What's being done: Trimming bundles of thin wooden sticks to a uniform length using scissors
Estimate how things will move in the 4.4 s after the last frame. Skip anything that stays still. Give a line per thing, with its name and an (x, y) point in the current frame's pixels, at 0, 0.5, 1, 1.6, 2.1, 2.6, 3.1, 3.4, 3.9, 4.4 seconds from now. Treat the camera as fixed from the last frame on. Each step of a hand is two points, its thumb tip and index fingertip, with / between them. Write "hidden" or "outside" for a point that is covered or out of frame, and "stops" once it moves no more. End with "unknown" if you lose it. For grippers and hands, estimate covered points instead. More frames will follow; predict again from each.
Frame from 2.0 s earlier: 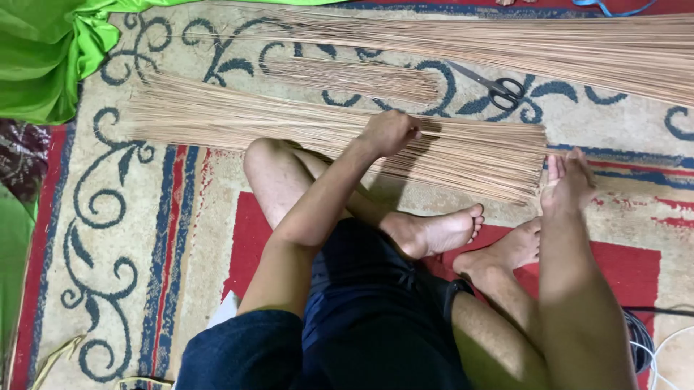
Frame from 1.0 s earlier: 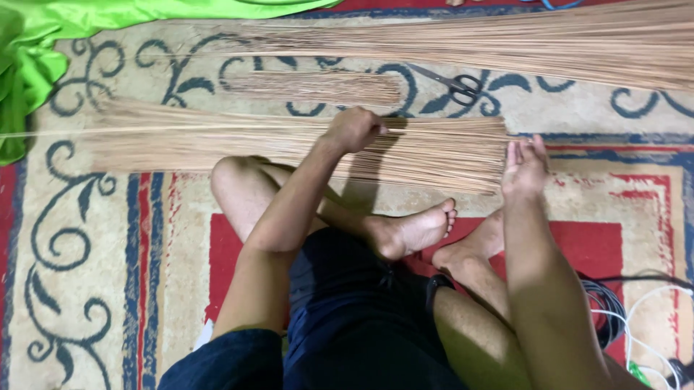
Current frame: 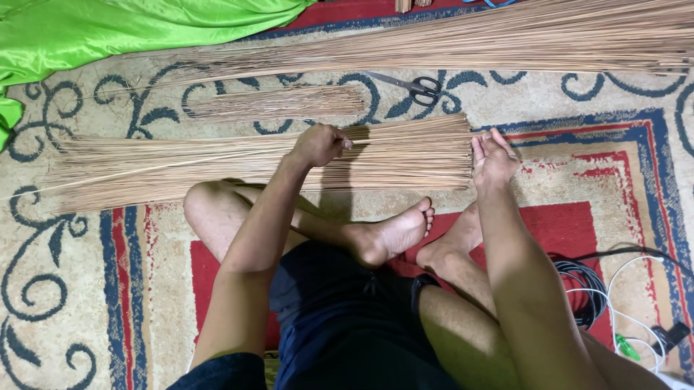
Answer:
long thin wooden stick: (228, 156) (276, 154) (282, 157) (297, 153) (345, 145) (384, 145) (385, 151) (435, 143) (446, 146) (462, 147)
left hand: (348, 144)/(347, 149) (356, 145)/(356, 150) (378, 154)/(376, 156) (361, 159)/(359, 159) (342, 157)/(341, 153) (353, 157)/(356, 154) (367, 160)/(369, 160) (350, 155)/(353, 152) (365, 159)/(367, 156) (351, 157)/(355, 157)
right hand: (484, 134)/(493, 128) (498, 116)/(514, 107) (397, 155)/(391, 155) (389, 158)/(385, 158) (415, 152)/(411, 150) (414, 151)/(409, 150) (392, 156)/(388, 156) (427, 148)/(424, 147) (402, 150)/(397, 150) (410, 154)/(405, 153)

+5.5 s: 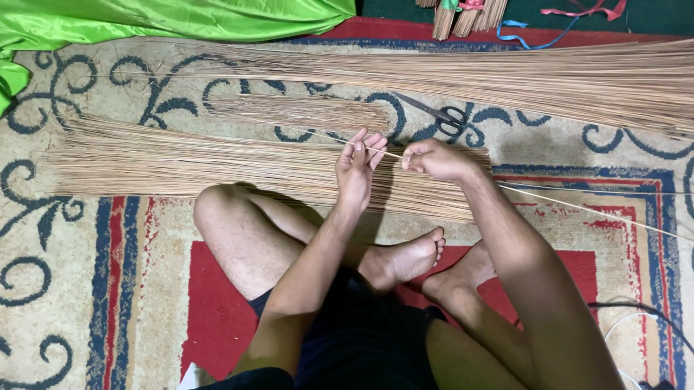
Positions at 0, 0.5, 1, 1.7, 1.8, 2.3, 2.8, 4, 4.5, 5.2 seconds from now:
black-handled scissors: (434, 113) (434, 113) (435, 118) (389, 114) (378, 111) (366, 106) (367, 106) (400, 97) (427, 110) (430, 115)
long thin wooden stick: (477, 180) (459, 175) (429, 164) (402, 161) (398, 160) (397, 158) (399, 158) (441, 167) (450, 170) (462, 174)
left hand: (358, 144)/(363, 130) (351, 139)/(348, 130) (345, 133)/(343, 125) (354, 134)/(352, 120) (355, 133)/(356, 123) (356, 132)/(359, 121) (357, 131)/(363, 123) (346, 133)/(348, 124) (339, 133)/(340, 125) (269, 129)/(260, 125)
right hand: (409, 163)/(406, 171) (392, 151)/(393, 160) (447, 133)/(452, 123) (390, 135)/(412, 124) (380, 130)/(404, 120) (375, 116)/(394, 106) (371, 117)/(390, 97) (423, 108)/(425, 105) (435, 121)/(438, 116) (417, 171)/(415, 170)

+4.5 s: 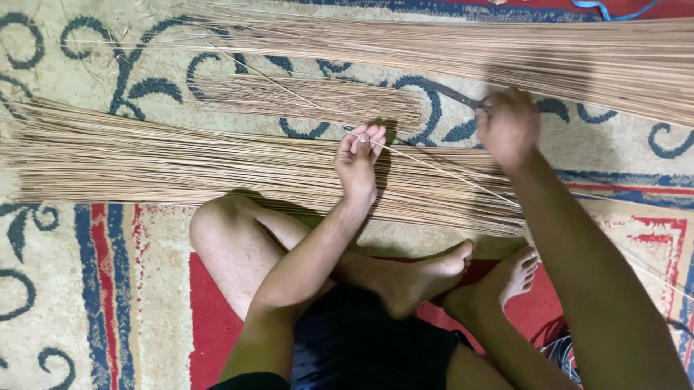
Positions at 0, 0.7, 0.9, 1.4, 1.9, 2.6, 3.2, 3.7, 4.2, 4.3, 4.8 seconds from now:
long thin wooden stick: (499, 196) (509, 196) (526, 211) (533, 212) (456, 194) (382, 187) (325, 193) (321, 188) (322, 176) (323, 176) hidden
left hand: (362, 137)/(363, 126) (274, 129)/(263, 121) (321, 142)/(276, 128) (377, 192)/(384, 188) (404, 209)/(402, 194) (356, 189)/(352, 184) (388, 198)/(382, 197) (373, 192)/(373, 190) (385, 192)/(386, 186) (381, 194)/(387, 183) (386, 197)/(384, 166)
right hand: (480, 121)/(484, 115) (454, 188)/(452, 185) (449, 193)/(446, 188) (452, 207)/(446, 195) (450, 204)/(443, 193) (475, 206)/(473, 200) (478, 212)/(473, 200) (497, 212)/(494, 204) (507, 204)/(504, 200) (518, 204)/(518, 197) (575, 201)/(548, 191)

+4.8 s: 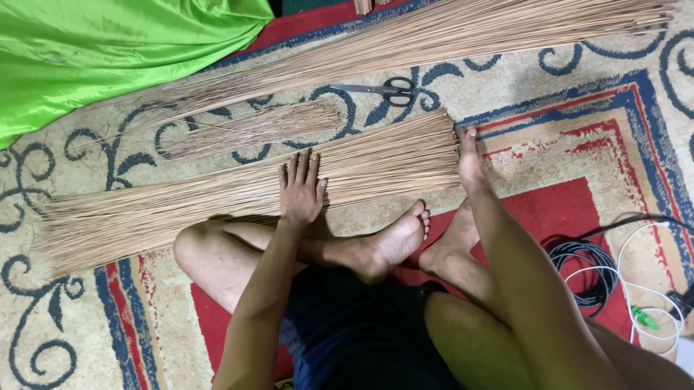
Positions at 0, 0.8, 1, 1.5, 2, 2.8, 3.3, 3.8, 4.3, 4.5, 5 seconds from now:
long thin wooden stick: hidden hidden hidden hidden hidden hidden hidden hidden hidden (289, 69) (299, 96)
left hand: (326, 180)/(317, 156) (325, 183)/(314, 158) (321, 177)/(309, 156) (213, 136)/(216, 127) (220, 130)/(225, 126) (255, 120)/(251, 115) (240, 101)/(240, 87) (249, 99)/(247, 86) (241, 92)/(241, 73) (240, 91)/(238, 72) (236, 124)/(236, 120)
right hand: (468, 124)/(460, 130) (461, 122)/(460, 126) (464, 113)/(470, 111) (325, 127)/(324, 111) (288, 120)/(283, 106) (270, 121)/(265, 106) (278, 98)/(273, 87) (280, 96)/(275, 87) (276, 88)/(274, 78) (275, 85)/(273, 72) (309, 95)/(311, 95)

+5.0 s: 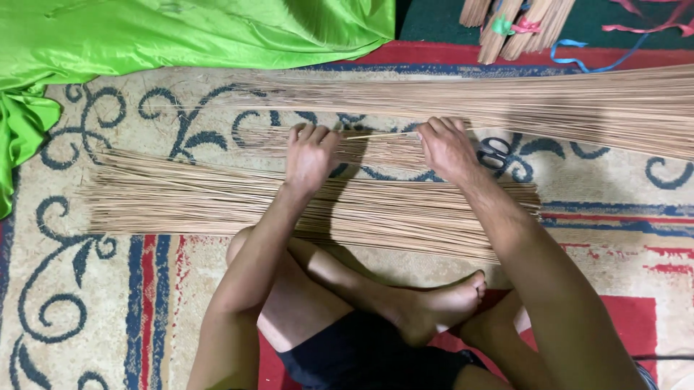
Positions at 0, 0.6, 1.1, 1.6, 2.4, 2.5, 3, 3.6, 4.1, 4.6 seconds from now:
long thin wooden stick: (412, 133) (447, 182) (454, 193) (430, 201) (318, 205) (308, 201) (310, 185) (306, 194) (306, 189) (326, 193)
left hand: (337, 142)/(340, 138) (392, 190)/(394, 192) (359, 198)/(357, 195) (395, 207)/(392, 207) (398, 209)/(393, 209) (388, 207)/(383, 206) (456, 197)/(456, 197) (444, 204)/(440, 204) (445, 211)/(440, 210) (447, 193)/(443, 191)
right hand: (419, 134)/(421, 134) (417, 190)/(419, 189) (477, 199)/(481, 199) (467, 211)/(469, 206) (478, 215)/(479, 210) (487, 213)/(489, 208) (528, 203)/(516, 197) (535, 222)/(536, 220) (531, 225)/(530, 221) (567, 208)/(571, 201)

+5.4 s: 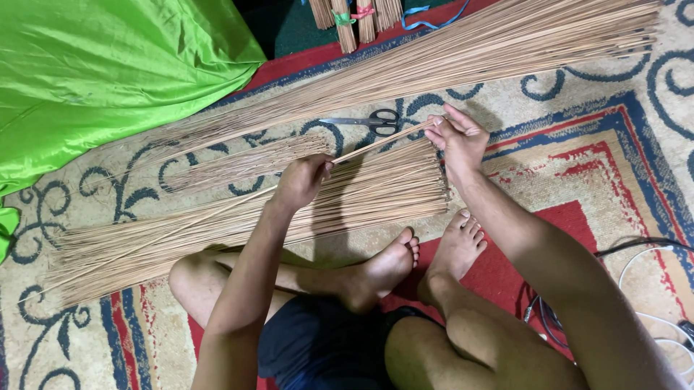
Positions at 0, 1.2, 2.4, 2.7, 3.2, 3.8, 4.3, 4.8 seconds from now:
long thin wooden stick: (222, 209) (246, 206) (356, 168) (372, 171) (425, 156) (445, 162) (466, 173) (460, 166)
left hand: (330, 167)/(335, 166) (364, 179)/(363, 176) (313, 191)/(315, 187) (342, 186)/(344, 183) (319, 191)/(322, 188) (342, 186)/(344, 184) (343, 191)/(347, 192) (343, 199)/(335, 193)
right hand: (436, 119)/(446, 106) (382, 174)/(379, 172) (426, 162)/(425, 163) (390, 177)/(385, 177) (435, 163)/(432, 164) (416, 172)/(407, 171) (385, 186)/(384, 192) (353, 176)/(355, 185)

